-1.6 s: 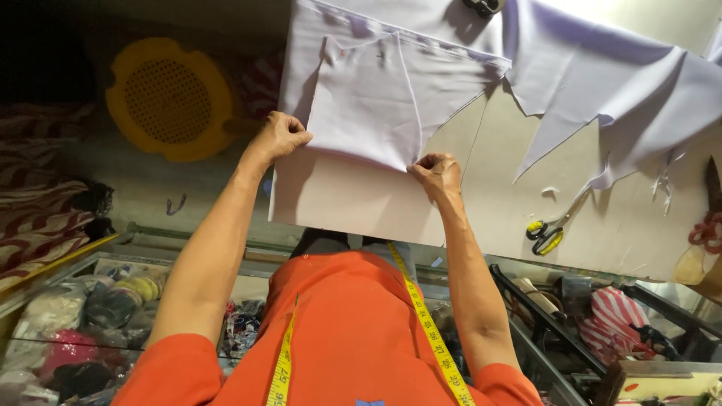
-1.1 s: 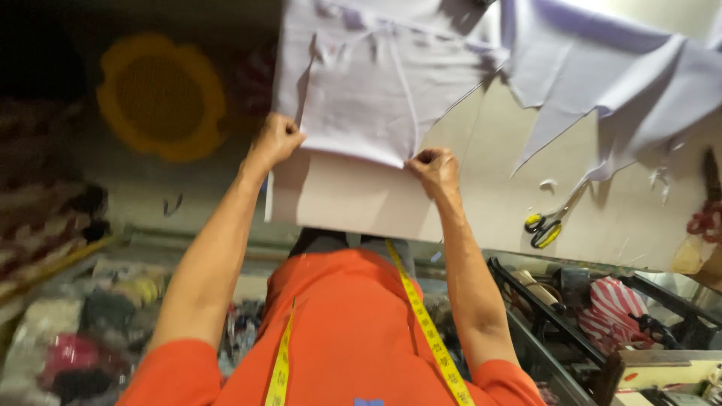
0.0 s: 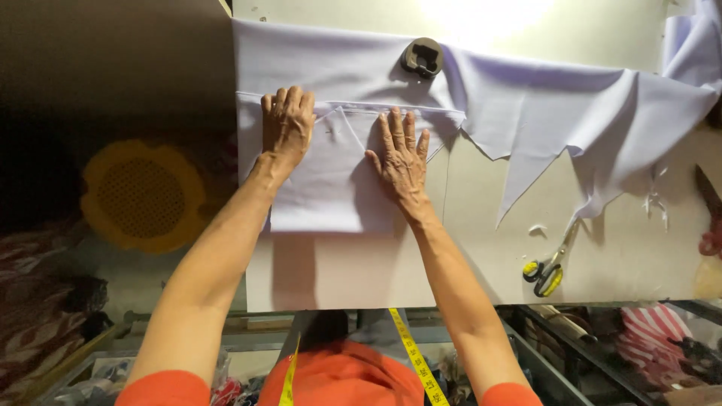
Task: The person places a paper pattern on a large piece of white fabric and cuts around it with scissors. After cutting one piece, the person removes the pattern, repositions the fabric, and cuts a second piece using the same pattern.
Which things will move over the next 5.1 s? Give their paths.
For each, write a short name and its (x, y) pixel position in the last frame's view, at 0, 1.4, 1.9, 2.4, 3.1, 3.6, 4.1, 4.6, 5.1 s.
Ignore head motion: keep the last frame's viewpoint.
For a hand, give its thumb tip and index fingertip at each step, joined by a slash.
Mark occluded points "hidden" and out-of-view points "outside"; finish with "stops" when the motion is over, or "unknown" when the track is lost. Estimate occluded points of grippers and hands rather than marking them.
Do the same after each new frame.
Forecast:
large white fabric: (389, 96) (390, 95) (390, 98) (386, 99) (398, 126) stops
left hand: (310, 116)/(308, 108) (320, 108)/(321, 102) (310, 108)/(305, 101) (234, 96)/(233, 89) (367, 232)/(368, 199) (372, 240)/(383, 231) (378, 235)/(385, 231) (383, 237)/(386, 235) (384, 238)/(385, 239)
right hand: (366, 150)/(382, 115) (380, 135)/(386, 109) (378, 141)/(395, 106) (378, 141)/(395, 106) (420, 233)/(419, 227) (389, 264)/(392, 240) stops

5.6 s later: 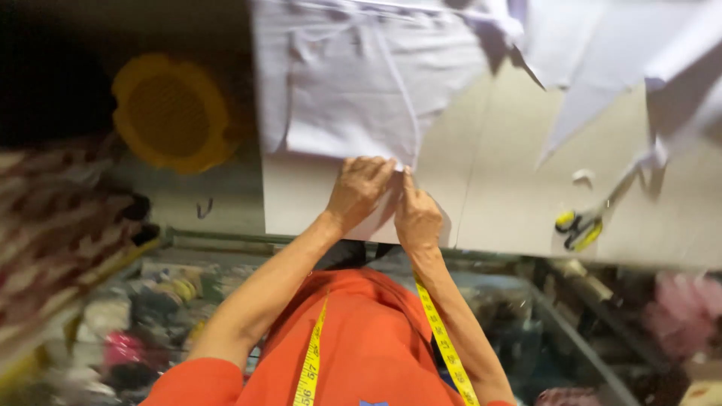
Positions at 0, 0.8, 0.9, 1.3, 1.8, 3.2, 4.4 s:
yellow and black handled scissors: (593, 218) (593, 218) (593, 218) (593, 218) (593, 218) (571, 246) (282, 203)
left hand: (384, 175)/(389, 165) (295, 145)/(295, 154) (294, 146)/(293, 156) (291, 148)/(292, 157) (296, 149)/(291, 154) (251, 177)/(253, 173) (261, 179)/(262, 148)
right hand: (407, 197)/(406, 169) (404, 200)/(400, 166) (404, 200)/(399, 166) (405, 200)/(400, 167) (405, 203)/(402, 168) (561, 239)/(562, 243) (272, 214)/(286, 196)

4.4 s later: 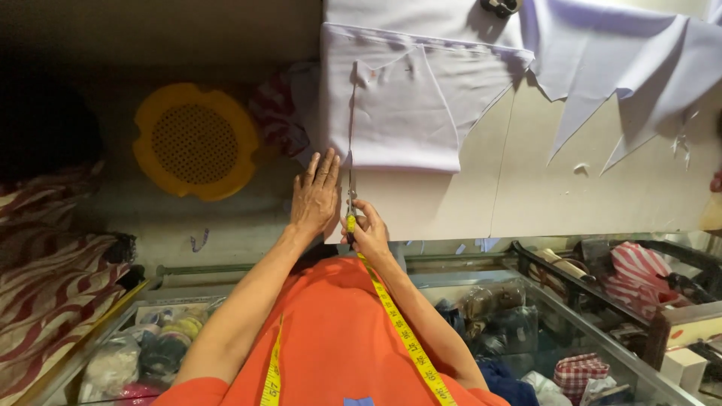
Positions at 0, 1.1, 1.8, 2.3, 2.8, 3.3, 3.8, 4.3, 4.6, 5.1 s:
yellow and black handled scissors: (351, 209) (353, 202) (356, 197) (356, 189) (354, 177) (354, 160) (352, 150) (354, 136) (353, 129) (358, 123)
right hand: (344, 219)/(351, 203) (344, 209)/(350, 195) (350, 199)/(351, 188) (349, 190)/(351, 181) (346, 179)/(351, 173) (347, 163)/(352, 160) (346, 152)/(350, 149) (346, 138)/(351, 135) (344, 133)/(350, 129) (347, 127)/(353, 121)

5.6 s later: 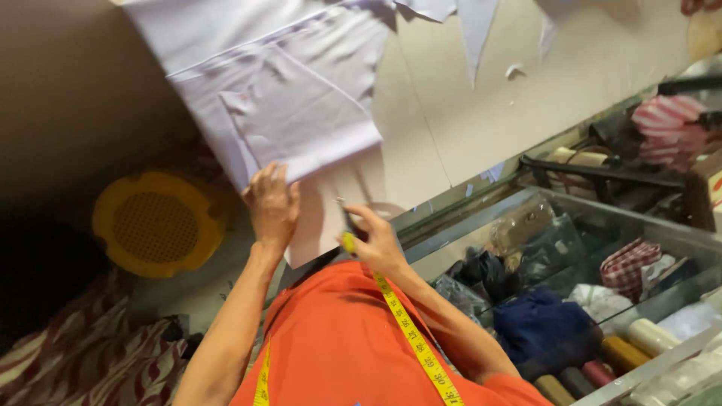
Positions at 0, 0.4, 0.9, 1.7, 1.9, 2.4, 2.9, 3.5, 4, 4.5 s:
yellow and black handled scissors: (346, 226) (421, 216) (434, 201) (415, 187) (413, 180) (400, 172) (400, 170) (400, 157) (400, 144) (400, 131)
left hand: (298, 185)/(286, 169) (348, 153)/(349, 149) (350, 149)/(351, 146) (363, 151)/(352, 144) (347, 125)/(333, 104) (346, 121)/(321, 97) (345, 123)/(318, 98) (345, 121)/(319, 97) stops
right hand: (337, 238)/(341, 208) (416, 226)/(419, 211) (429, 211)/(430, 193) (418, 198)/(409, 186) (418, 188)/(407, 179) (397, 183)/(394, 163) (396, 182)/(393, 163) (398, 170)/(392, 152) (401, 157)/(394, 140) (402, 144)/(393, 130)

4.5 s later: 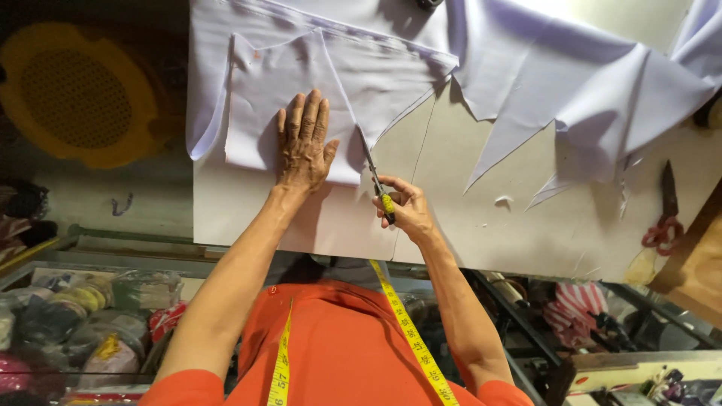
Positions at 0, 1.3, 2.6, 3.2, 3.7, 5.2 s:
yellow and black handled scissors: (380, 187) (371, 154) (360, 128) (350, 112) (344, 101) outside
left hand: (337, 138)/(326, 102) (321, 93)/(312, 53) (318, 91)/(310, 50) (318, 91)/(309, 50) (318, 89)/(307, 50) (322, 87)/(308, 43)
right hand: (374, 201)/(376, 181) (368, 168)/(367, 150) (355, 140)/(356, 123) (343, 123)/(346, 109) (336, 111)/(339, 96) outside

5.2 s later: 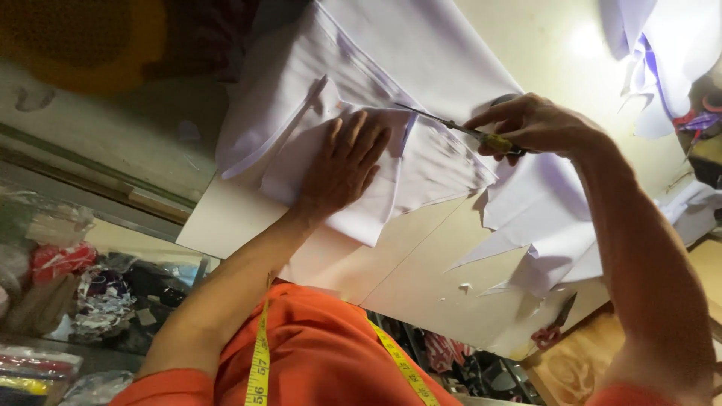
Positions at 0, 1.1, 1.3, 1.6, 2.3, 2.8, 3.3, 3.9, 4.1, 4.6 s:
yellow and black handled scissors: (469, 132) (472, 117) (473, 116) (458, 115) (452, 121) (448, 118) (434, 120) (419, 116) (420, 117) (413, 118)
left hand: (378, 165)/(390, 131) (379, 162)/(382, 127) (380, 162)/(383, 126) (379, 163)/(383, 126) (377, 164)/(378, 124) (377, 162)/(375, 127) (369, 156)/(371, 126) (339, 142)/(338, 110) (339, 143)/(334, 110) (338, 141)/(332, 105)
right hand: (484, 146)/(466, 123) (497, 134)/(469, 119) (498, 133)/(470, 117) (479, 135)/(455, 114) (465, 146)/(445, 115) (469, 142)/(445, 116) (453, 145)/(429, 116) (437, 147)/(417, 114) (437, 146)/(418, 116) (430, 143)/(409, 111)

